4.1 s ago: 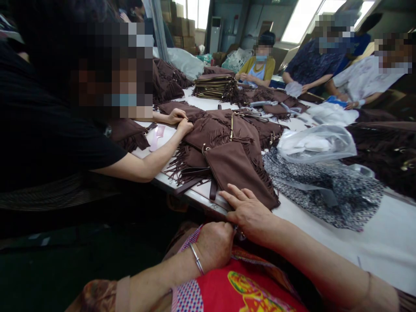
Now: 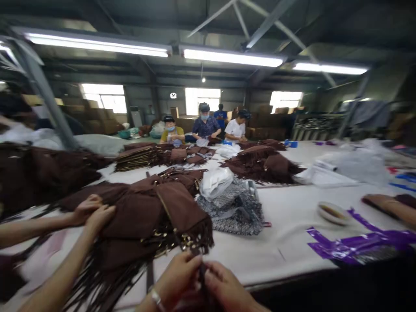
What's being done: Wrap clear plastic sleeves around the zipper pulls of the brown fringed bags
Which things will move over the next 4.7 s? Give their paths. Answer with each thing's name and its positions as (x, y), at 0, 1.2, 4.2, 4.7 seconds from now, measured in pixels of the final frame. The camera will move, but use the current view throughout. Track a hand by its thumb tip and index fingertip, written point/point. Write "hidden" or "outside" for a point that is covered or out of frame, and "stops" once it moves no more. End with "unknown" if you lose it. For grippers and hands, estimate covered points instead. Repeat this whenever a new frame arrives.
long clear plastic sleeve: hidden hidden (213, 276) (216, 294)
left hand: (191, 267)/(188, 275) (193, 258)/(195, 261) (209, 253)/(205, 264) (209, 264)/(208, 269)

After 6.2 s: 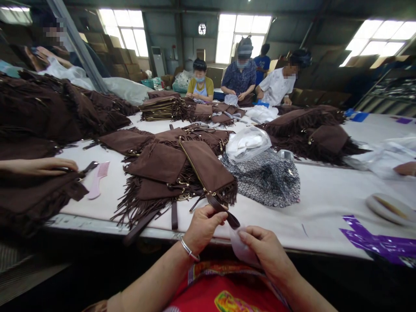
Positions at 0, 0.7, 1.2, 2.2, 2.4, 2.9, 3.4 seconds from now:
long clear plastic sleeve: (244, 246) (245, 256) (245, 254) (236, 238) (234, 236) (227, 239) (220, 237)
left hand: (227, 214)/(228, 211) (219, 203)/(224, 211) (227, 207)/(228, 213) (217, 200)/(218, 203) (215, 200)/(216, 202) (211, 201)/(212, 204) (217, 205)/(215, 208)
right hand: (239, 232)/(236, 238) (236, 237)/(238, 244) (228, 213)/(230, 225) (220, 194)/(220, 203) (219, 194)/(220, 203) (216, 197)/(216, 203) (212, 195)/(215, 198)

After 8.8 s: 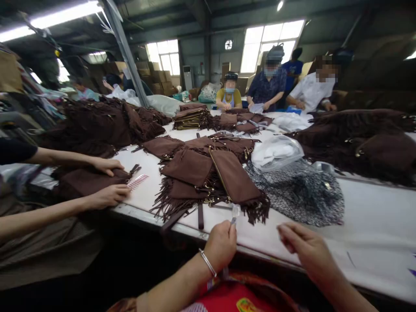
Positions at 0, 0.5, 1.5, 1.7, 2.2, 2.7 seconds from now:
long clear plastic sleeve: (233, 221) (232, 222) (233, 229) (229, 238) (230, 239) (241, 243)
left hand: (232, 224)/(234, 234) (228, 229)/(229, 234) (233, 224)/(232, 235) (233, 221)/(234, 230) (236, 224)/(236, 236) (246, 223)/(249, 237)

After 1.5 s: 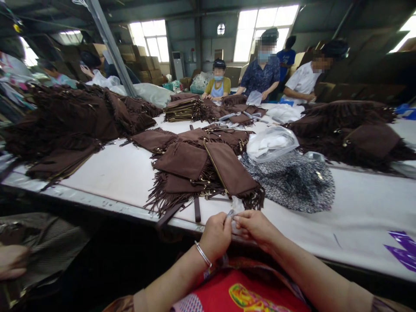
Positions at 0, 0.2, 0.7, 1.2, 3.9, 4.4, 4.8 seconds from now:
long clear plastic sleeve: (231, 221) (228, 231) (228, 232) (239, 235) hidden hidden (243, 207)
left hand: (230, 217)/(230, 228) (231, 213)/(232, 222) (234, 217)/(234, 229) (244, 215)/(246, 228) unknown
right hand: (232, 218)/(238, 226) (233, 214)/(232, 218) (234, 210)/(231, 213) (241, 206)/(232, 211) (262, 150)/(261, 151) (267, 150)/(269, 150) (273, 151)/(272, 157)

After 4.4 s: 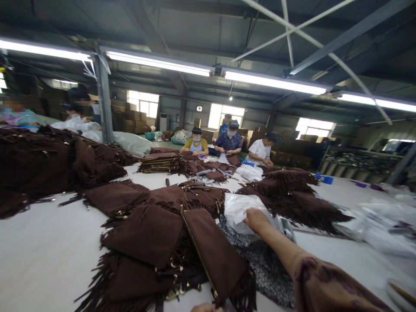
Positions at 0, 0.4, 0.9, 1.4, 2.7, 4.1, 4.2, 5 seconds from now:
small clear plastic sleeve: hidden (250, 221) outside outside outside outside outside outside
right hand: (246, 218)/(248, 217) (254, 226)/(253, 232) outside outside outside outside outside outside

